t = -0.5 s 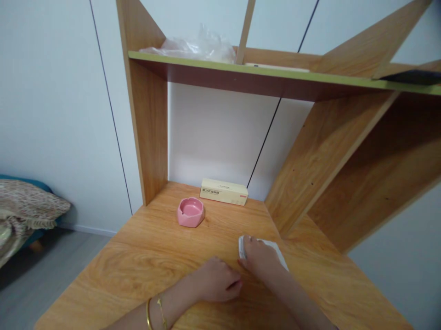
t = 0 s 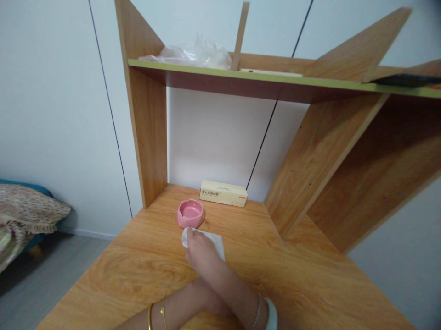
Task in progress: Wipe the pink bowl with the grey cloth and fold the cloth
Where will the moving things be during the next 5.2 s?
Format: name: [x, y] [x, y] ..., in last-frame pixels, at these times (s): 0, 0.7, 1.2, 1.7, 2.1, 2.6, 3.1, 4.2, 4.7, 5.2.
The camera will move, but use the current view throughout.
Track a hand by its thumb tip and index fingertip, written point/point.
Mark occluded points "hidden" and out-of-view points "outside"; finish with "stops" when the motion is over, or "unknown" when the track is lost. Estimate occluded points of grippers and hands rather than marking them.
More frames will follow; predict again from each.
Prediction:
grey cloth: [207, 246] [187, 242] [187, 242] [187, 242] [187, 242] [187, 242] [187, 242] [187, 242] [187, 242] [210, 239]
right hand: [194, 248]/[187, 240] [220, 243]/[218, 230] stops

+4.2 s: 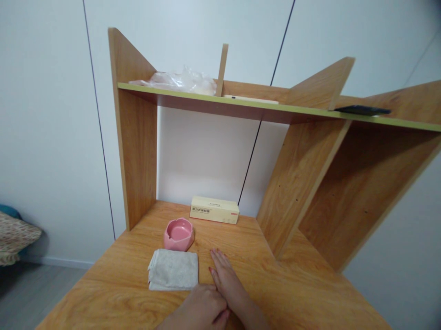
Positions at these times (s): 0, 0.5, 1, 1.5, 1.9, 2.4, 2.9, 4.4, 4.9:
pink bowl: [179, 235] [179, 235] [179, 235] [179, 235] [181, 237] [206, 259] [203, 258] [209, 255] [211, 255]
grey cloth: [174, 270] [174, 270] [199, 264] [223, 258] [234, 248] [228, 223] [247, 283] [232, 298] [233, 302]
left hand: [222, 316]/[222, 319] [226, 315]/[222, 322] [200, 249]/[198, 263] [172, 232]/[164, 228] [173, 235]/[170, 228] [197, 254]/[195, 243] [200, 263]/[203, 239] [212, 272]/[206, 238] [215, 274]/[202, 237]

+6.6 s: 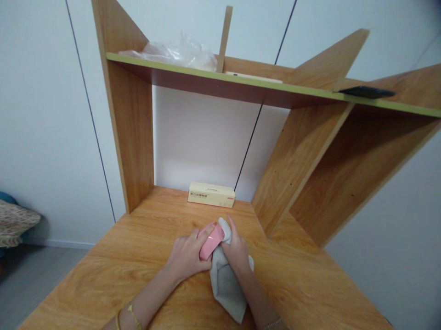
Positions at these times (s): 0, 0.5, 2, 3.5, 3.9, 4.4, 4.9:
pink bowl: [212, 240] [207, 230] [211, 231] [211, 231] [210, 239] [209, 233] [206, 236]
left hand: [207, 256]/[211, 225] [207, 244]/[198, 216] [213, 250]/[198, 216] [210, 245]/[198, 216] [207, 251]/[207, 223] [210, 247]/[203, 222] [201, 239]/[199, 227]

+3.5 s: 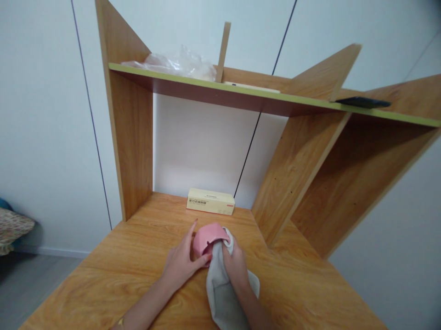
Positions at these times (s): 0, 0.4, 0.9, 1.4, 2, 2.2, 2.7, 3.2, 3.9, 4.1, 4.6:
pink bowl: [209, 241] [208, 250] [207, 243] [204, 246] [185, 221] [188, 222] [221, 230] [246, 241] stops
grey cloth: [225, 286] [227, 293] [224, 295] [225, 293] [201, 301] [201, 299] [201, 299] [201, 299] [198, 286] [201, 272] [207, 286]
left hand: [208, 256]/[196, 224] [205, 263]/[205, 232] [208, 258]/[201, 231] [199, 249]/[197, 236] [178, 226]/[175, 223] [180, 227]/[178, 222] [193, 237]/[195, 226] [177, 231]/[180, 231] [145, 276]/[161, 269] [159, 254]/[162, 253] [169, 239]/[172, 239]
right hand: [224, 243]/[223, 230] [223, 245]/[229, 225] [224, 244]/[226, 228] [221, 243]/[223, 226] [199, 277]/[194, 262] [208, 247]/[203, 236] [229, 232]/[229, 227] [253, 242]/[251, 239] outside/[231, 325] [254, 293]/[247, 290] [254, 264]/[252, 266]

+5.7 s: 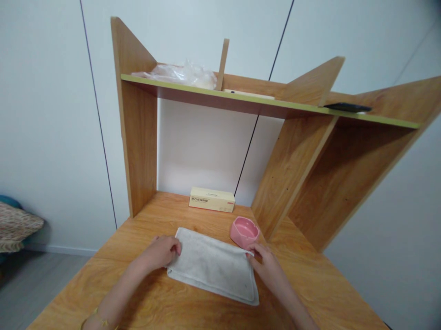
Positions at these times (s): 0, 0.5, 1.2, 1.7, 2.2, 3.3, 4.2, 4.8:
grey cloth: [212, 266] [212, 274] [233, 265] [200, 268] hidden [252, 261] stops
left hand: [171, 253]/[179, 257] [168, 251]/[180, 254] [209, 289]/[228, 277] [180, 229]/[181, 226] [192, 245]/[196, 249] [200, 253]/[208, 240] [201, 248]/[207, 237] [201, 249]/[207, 239]
right hand: [248, 253]/[245, 255] [255, 287]/[249, 289] [259, 249]/[264, 247] [206, 249]/[201, 239] unknown

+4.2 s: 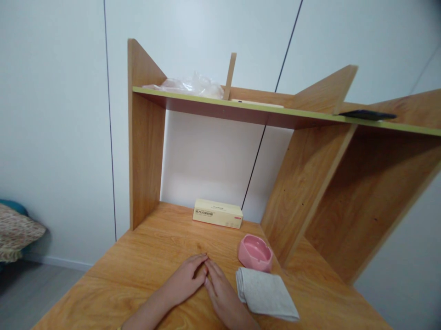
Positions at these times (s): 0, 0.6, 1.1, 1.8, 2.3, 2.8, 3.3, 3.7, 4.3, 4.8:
right hand: [205, 279]/[202, 261] [205, 282]/[202, 261] [206, 287]/[202, 262] [207, 290]/[202, 262] stops

